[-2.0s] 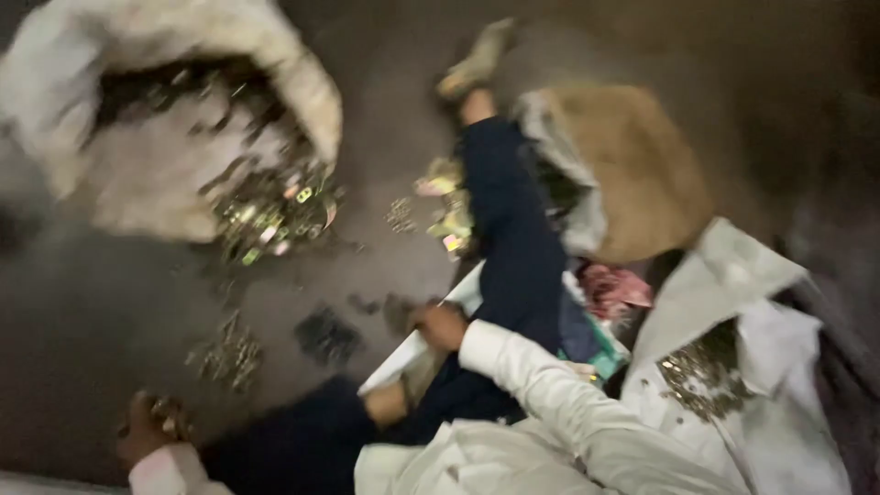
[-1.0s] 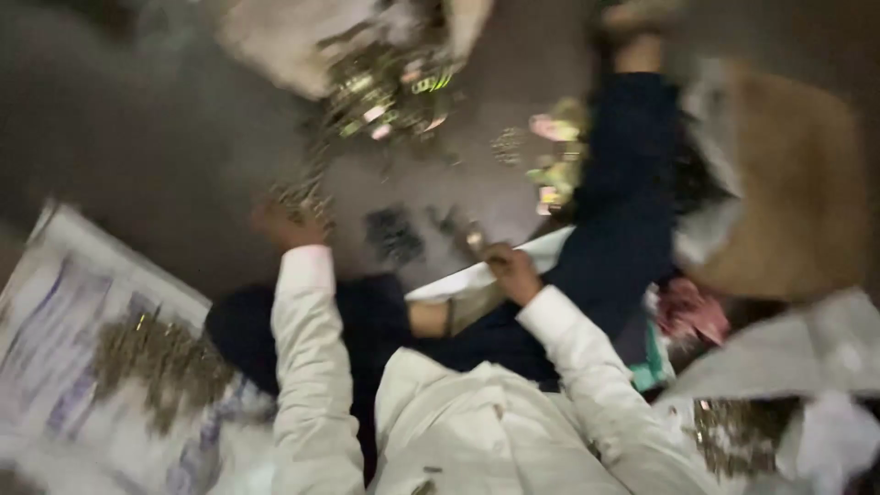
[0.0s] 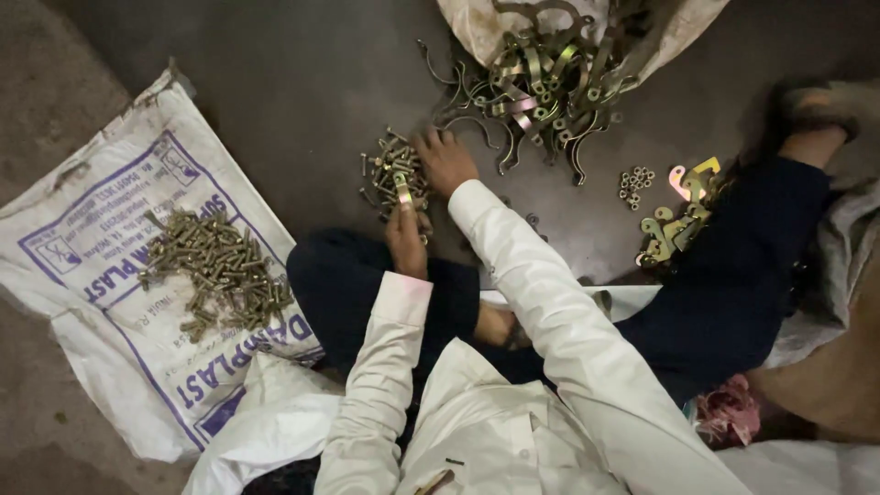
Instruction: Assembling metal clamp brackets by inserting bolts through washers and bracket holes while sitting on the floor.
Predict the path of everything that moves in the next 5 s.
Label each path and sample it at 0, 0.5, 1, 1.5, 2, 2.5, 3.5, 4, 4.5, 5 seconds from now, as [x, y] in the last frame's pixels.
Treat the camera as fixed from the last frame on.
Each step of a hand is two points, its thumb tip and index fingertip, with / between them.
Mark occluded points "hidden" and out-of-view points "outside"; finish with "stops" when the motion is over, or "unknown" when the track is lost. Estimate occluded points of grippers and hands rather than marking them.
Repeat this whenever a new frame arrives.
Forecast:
curved metal clamp half: [403, 190] [404, 193] [490, 225] [490, 231] [491, 238] [450, 205] [445, 208] [443, 208] [396, 203] [391, 204]
brass-coloured bolt: hidden hidden [514, 207] [508, 223] [523, 209] [535, 197] [507, 217] [461, 238] [421, 235] [421, 235]
left hand: [403, 207]/[422, 205] [406, 203]/[421, 200] [486, 234]/[482, 246] [486, 238]/[484, 246] [486, 243]/[493, 244] [445, 213]/[457, 212] [451, 208]/[463, 207] [436, 202]/[435, 197] [402, 205]/[398, 187] [402, 212]/[396, 186]
right hand: [425, 162]/[415, 135] [430, 190]/[432, 179] [508, 213]/[508, 210] [510, 230]/[510, 216] [508, 242]/[506, 234] [538, 203]/[546, 202] [506, 221]/[502, 209] [457, 245]/[459, 230] [453, 207]/[454, 189] [460, 194]/[463, 193]

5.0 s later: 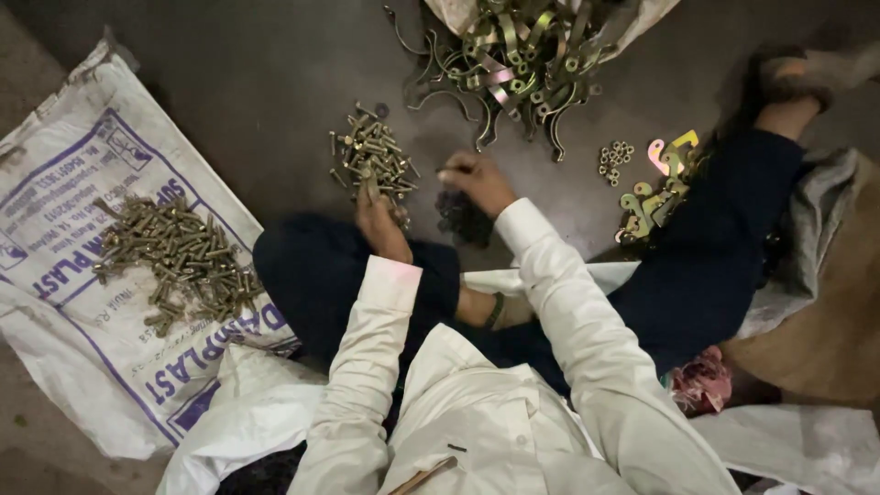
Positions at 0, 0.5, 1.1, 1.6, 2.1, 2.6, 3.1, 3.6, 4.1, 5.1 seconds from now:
curved metal clamp half: [373, 188] [377, 193] [395, 202] [431, 224] [442, 227] [442, 218] [451, 222] [458, 219] [468, 219] [459, 219]
brass-coloured bolt: [404, 220] [401, 223] [423, 243] [431, 268] [450, 278] [452, 260] [457, 265] [465, 262] stops
brass-coloured bolt: [451, 172] [463, 169] [477, 165] [464, 201] [466, 208] [459, 193] [471, 197] [476, 196] [489, 200] [483, 201]
shiny yellow-green hook plate: hidden hidden hidden hidden hidden hidden hidden hidden [660, 218] [622, 221]
black rubber washer: hidden hidden [488, 164] [499, 198] [510, 233] [467, 265] [471, 269] hidden hidden hidden
left hand: [384, 197]/[377, 170] [384, 202]/[370, 179] [401, 195]/[391, 183] [428, 199]/[440, 197] [444, 213]/[459, 210] [435, 199]/[442, 205] [451, 202]/[459, 222] [454, 199]/[465, 198] [465, 200]/[477, 199] [461, 203]/[474, 198]
right hand: [443, 177]/[447, 176] [396, 127]/[381, 114] [473, 166]/[476, 160] [480, 217]/[474, 199] [506, 244]/[508, 225] [474, 270]/[463, 257] [454, 274]/[455, 254] [646, 220]/[661, 219] [621, 224]/[631, 223] [636, 218]/[638, 216]

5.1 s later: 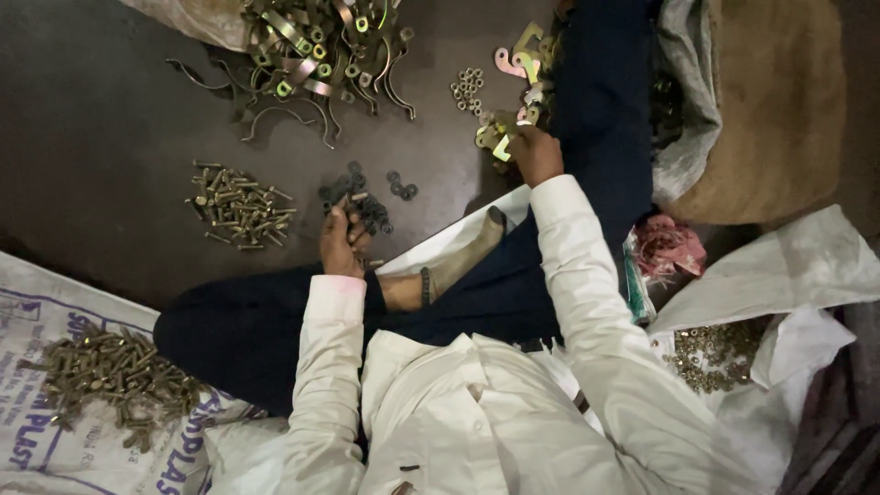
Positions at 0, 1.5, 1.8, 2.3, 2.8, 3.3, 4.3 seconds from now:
curved metal clamp half: [344, 224] [347, 225] [346, 226] [356, 230] [359, 222] stops
flat hook-shaped metal plate: hidden [507, 130] [497, 137] [436, 181] [382, 214] [381, 212] [387, 218]
flat hook-shaped metal plate: hidden [520, 137] [516, 141] [455, 184] [401, 217] [397, 203] [398, 194]
shiny yellow-green hook plate: [505, 144] [479, 100] stops
left hand: [335, 210]/[349, 197] [335, 210]/[350, 201] [334, 212]/[349, 201] [340, 214]/[356, 208] [383, 222]/[373, 203] [383, 221]/[373, 202] [386, 228]/[379, 208]
right hand: [514, 135]/[518, 132] [519, 134]/[528, 130] [519, 139]/[514, 139] [465, 173]/[460, 167] [405, 212]/[406, 205] [403, 211]/[401, 211] [395, 198]/[398, 197]

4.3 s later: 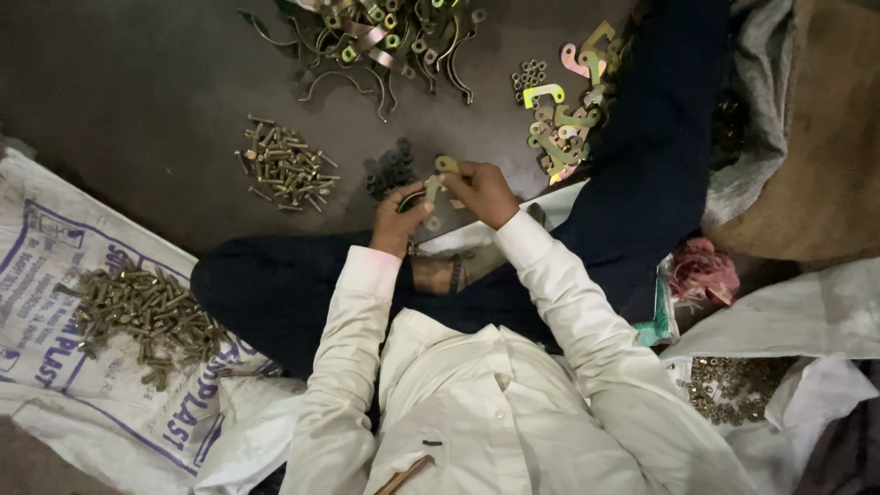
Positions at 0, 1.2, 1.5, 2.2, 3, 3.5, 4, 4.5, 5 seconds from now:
curved metal clamp half: [407, 201] [398, 204] [392, 207] [408, 220] [405, 219] [389, 209] stops
curved metal clamp half: hidden [458, 77] [458, 77] [458, 77] [458, 77] [458, 77] [458, 77] [459, 52] [443, 88]
brass-coloured bolt: hidden [416, 175] [405, 170] hidden hidden [400, 167] stops
flat hook-shaped metal plate: [432, 198] [405, 195] [396, 194] [424, 204] [418, 202] [392, 201] stops
flat hook-shaped metal plate: [448, 176] [416, 203] [439, 247] [473, 192] [443, 192] [403, 223] [396, 217] stops
left hand: [429, 208]/[424, 188] [390, 184]/[405, 177] [378, 183]/[399, 178] [407, 192]/[428, 191] [408, 190]/[424, 197] [375, 182]/[392, 186] [376, 187]/[397, 190] [374, 186]/[391, 182] [374, 184]/[393, 180]
right hand: [445, 179]/[447, 179] [422, 229]/[419, 220] [432, 235]/[426, 225] [473, 181]/[474, 187] [442, 192]/[440, 171] [423, 241]/[415, 220] [400, 257]/[396, 240] [468, 57]/[459, 35] [460, 114]/[447, 101]

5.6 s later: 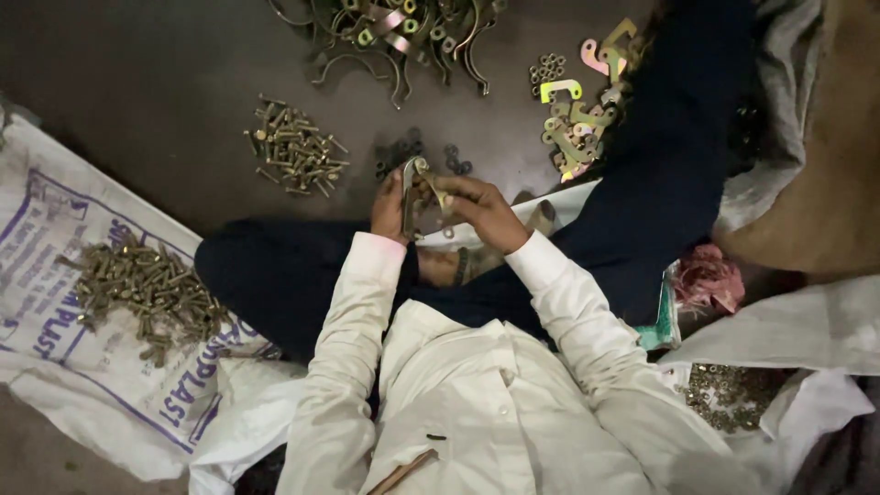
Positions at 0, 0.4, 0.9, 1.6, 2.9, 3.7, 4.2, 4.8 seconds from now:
curved metal clamp half: [404, 201] [397, 191] [416, 210] [413, 186] [411, 184] [420, 196] stops
curved metal clamp half: [441, 198] [438, 187] [453, 205] [426, 185] [431, 182] [442, 197] stops
brass-coloured bolt: [421, 165] [422, 155] [441, 173] [414, 154] [419, 161] [435, 174] stops
flat hook-shaped metal plate: [408, 186] [412, 184] [431, 200] [418, 178] [420, 182] [429, 189] stops
flat hook-shaped metal plate: [411, 210] [415, 204] [442, 214] [420, 194] [424, 189] hidden hidden hidden
small hex nut: hidden hidden hidden hidden [521, 146] [444, 181] stops
left hand: [394, 171]/[413, 163] [381, 166]/[412, 157] [405, 170]/[436, 173] [410, 177]/[425, 162] [442, 201]/[415, 158] [456, 210]/[425, 164] stops
right hand: [449, 202]/[436, 184] [444, 198]/[442, 181] [444, 230]/[448, 163] [543, 96]/[556, 79] [536, 138]/[525, 131] [445, 183]/[449, 172] [446, 187]/[445, 174] [445, 204]/[450, 180]

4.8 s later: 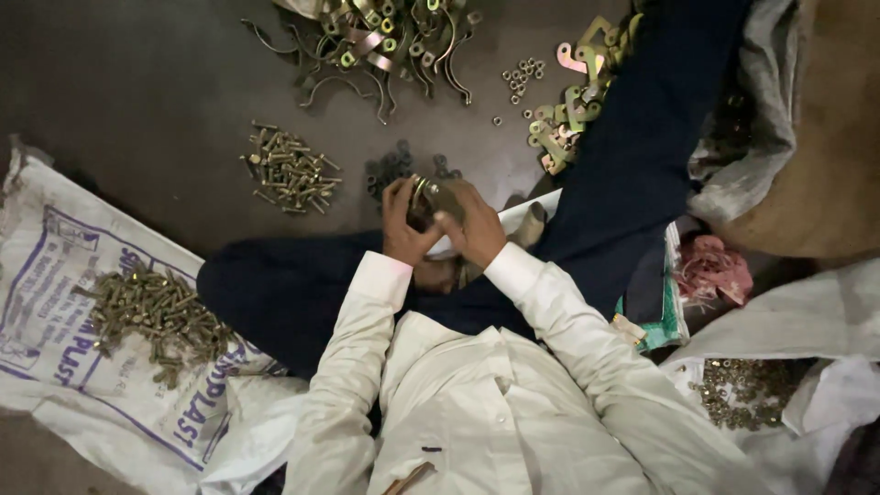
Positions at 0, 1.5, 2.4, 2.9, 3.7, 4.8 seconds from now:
curved metal clamp half: [411, 206] [367, 216] [373, 203] [375, 202] [365, 201] [384, 194]
curved metal clamp half: [432, 203] [379, 209] [390, 197] [393, 198] [383, 196] [405, 196]
brass-coloured bolt: [424, 184] [359, 198] [369, 184] [371, 185] [360, 183] [378, 175]
flat hook-shaped metal plate: [418, 198] hidden [381, 204] [383, 204] [373, 201] hidden
small hex nut: hidden [422, 242] [405, 237] [409, 235] [408, 232] hidden
left hand: [447, 220]/[415, 176] [394, 220]/[372, 201] [405, 211]/[378, 185] [409, 212]/[381, 185] [400, 210]/[371, 184] [392, 206]/[390, 184]
right hand: [438, 210]/[442, 186] [424, 243]/[419, 234] [422, 253]/[401, 240] [421, 254]/[405, 240] [421, 264]/[424, 250] [412, 227]/[423, 205]

